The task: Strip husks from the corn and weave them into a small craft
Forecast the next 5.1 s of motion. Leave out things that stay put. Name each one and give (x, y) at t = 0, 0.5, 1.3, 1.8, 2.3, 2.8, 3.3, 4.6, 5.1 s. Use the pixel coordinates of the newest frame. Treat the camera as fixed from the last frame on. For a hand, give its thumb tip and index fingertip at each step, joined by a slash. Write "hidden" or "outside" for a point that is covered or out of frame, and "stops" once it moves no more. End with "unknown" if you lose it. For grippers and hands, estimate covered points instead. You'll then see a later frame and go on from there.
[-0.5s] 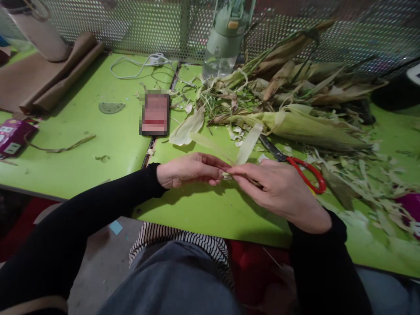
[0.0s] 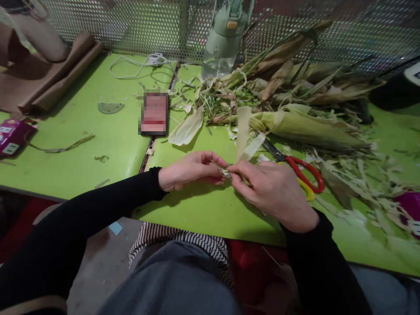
woven corn husk strips: (227, 173) (227, 173) (228, 171) (228, 169) (230, 167) (229, 165) (234, 157) (234, 163) (230, 163)
left hand: (226, 173)/(226, 166) (227, 174)/(229, 169) (228, 174)/(231, 167) (227, 173)/(229, 165) (230, 171)/(228, 163) (231, 169)/(229, 163) (230, 161)/(229, 154) (233, 179)/(236, 164) (232, 160)/(237, 154)
right hand: (235, 169)/(233, 174) (236, 170)/(234, 175) (234, 166)/(234, 172) (232, 167)/(232, 170) (233, 163)/(233, 166) (232, 163)/(234, 165) (239, 154)/(241, 156) (231, 168)/(231, 153) (227, 168)/(225, 155)

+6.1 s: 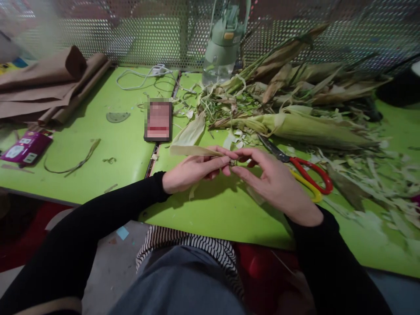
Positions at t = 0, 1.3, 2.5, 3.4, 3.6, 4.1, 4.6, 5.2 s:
woven corn husk strips: (232, 162) (232, 162) (240, 180) (239, 181) (217, 146) (230, 156) (229, 155) (231, 169)
left hand: (233, 157)/(239, 162) (237, 159)/(229, 169) (241, 187)/(235, 194) (241, 175)/(238, 187) (220, 143)/(230, 149) (232, 156)/(243, 159) (238, 157)/(240, 154) (245, 177)/(232, 174)
right hand: (231, 166)/(230, 157) (234, 163)/(237, 167) (238, 164)/(236, 156) (234, 155)/(237, 151) (221, 172)/(228, 171) (227, 175)/(242, 193) (247, 164)/(242, 167) (238, 171)/(246, 185)

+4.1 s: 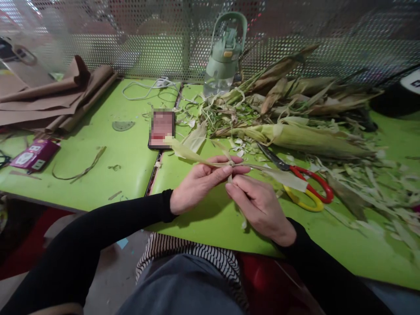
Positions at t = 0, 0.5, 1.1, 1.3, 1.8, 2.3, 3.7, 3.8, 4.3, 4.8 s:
woven corn husk strips: (231, 165) (230, 165) (231, 178) (232, 177) (235, 178) (236, 181) (233, 180) (232, 180) (235, 181) (231, 171)
left hand: (232, 166)/(244, 168) (238, 167)/(240, 164) (245, 186)/(232, 183) (243, 181)/(233, 181) (243, 184)/(240, 186) (238, 184)/(241, 183) (230, 179)/(235, 176) (229, 180)/(234, 177) (236, 183)/(237, 185) (238, 167)/(237, 167)
right hand: (228, 183)/(243, 202) (247, 174)/(243, 176) (238, 180)/(246, 193) (246, 183)/(256, 198) (237, 173)/(237, 177) (240, 166)/(239, 173) (239, 184)/(236, 184) (237, 186)/(234, 186) (232, 192)/(227, 195) (231, 181)/(231, 178)

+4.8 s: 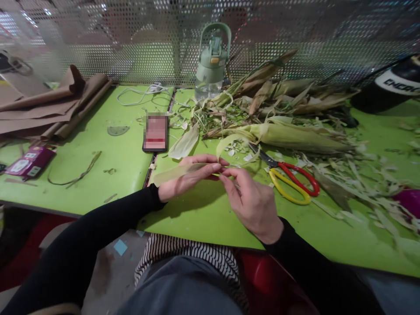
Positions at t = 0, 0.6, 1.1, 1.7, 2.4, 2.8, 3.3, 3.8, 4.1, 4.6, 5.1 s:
woven corn husk strips: (220, 169) (216, 166) (213, 163) (219, 167) (226, 177) (228, 180) (226, 176) (209, 160) (221, 166) (217, 166) (207, 157)
left hand: (225, 164)/(226, 165) (215, 156)/(222, 167) (215, 163)/(214, 165) (219, 171)/(222, 171) (228, 184)/(227, 188) (234, 185)/(229, 189) (226, 169)/(232, 178) (213, 154)/(216, 156) (222, 165)/(221, 167) (223, 169)/(220, 170) (210, 159)/(209, 158)
right hand: (220, 178)/(221, 176) (229, 171)/(228, 168) (218, 164)/(221, 175) (220, 157)/(224, 172) (219, 160)/(222, 165) (217, 163)/(219, 167) (231, 151)/(224, 158) (213, 181)/(205, 181) (227, 161)/(228, 162) (221, 163)/(224, 169) (216, 174)/(217, 174)

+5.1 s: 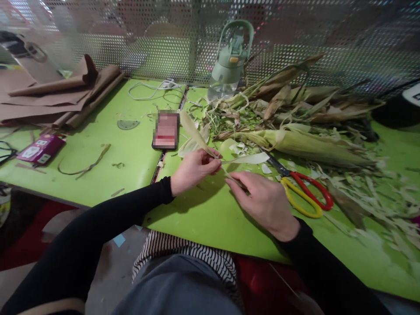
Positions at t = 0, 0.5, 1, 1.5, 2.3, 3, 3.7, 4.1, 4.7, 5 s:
woven corn husk strips: (218, 159) (226, 176) (231, 171) (227, 178) (234, 174) (234, 188) (231, 184) (231, 183) (232, 181) (227, 184)
left hand: (221, 163)/(220, 161) (235, 185)/(232, 185) (239, 175)/(234, 176) (236, 189)/(229, 194) (237, 177)/(234, 192) (237, 181)/(233, 192) (235, 172)/(231, 190) (235, 172)/(232, 191) (234, 185)/(236, 180) (232, 189)/(230, 183)
right hand: (227, 178)/(227, 179) (232, 174)/(236, 169) (238, 171)/(236, 172) (237, 179)/(226, 177) (234, 176)/(241, 168) (261, 174)/(241, 178) (238, 183)/(234, 184) (238, 179)/(239, 184) (237, 180)/(236, 186) (232, 182)/(232, 187)

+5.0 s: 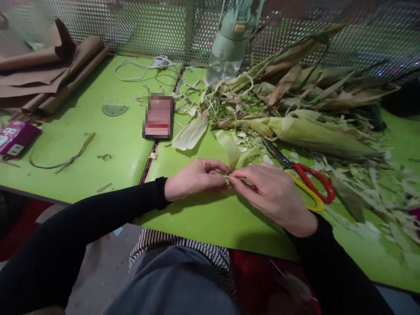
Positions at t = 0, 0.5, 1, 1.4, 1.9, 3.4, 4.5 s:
woven corn husk strips: (227, 178) (234, 176) (232, 180) (233, 179) (235, 179) (233, 158) (229, 154)
left hand: (232, 183)/(229, 176) (236, 185)/(236, 178) (233, 189)/(235, 184) (235, 184)/(236, 182) (231, 185)/(234, 182) (240, 161)/(229, 157) (244, 156)/(243, 149)
right hand: (232, 175)/(232, 181) (239, 172)/(237, 178) (239, 181)/(235, 187) (238, 174)/(235, 177) (240, 174)/(238, 178) (221, 175)/(221, 188) (203, 205)/(215, 220)

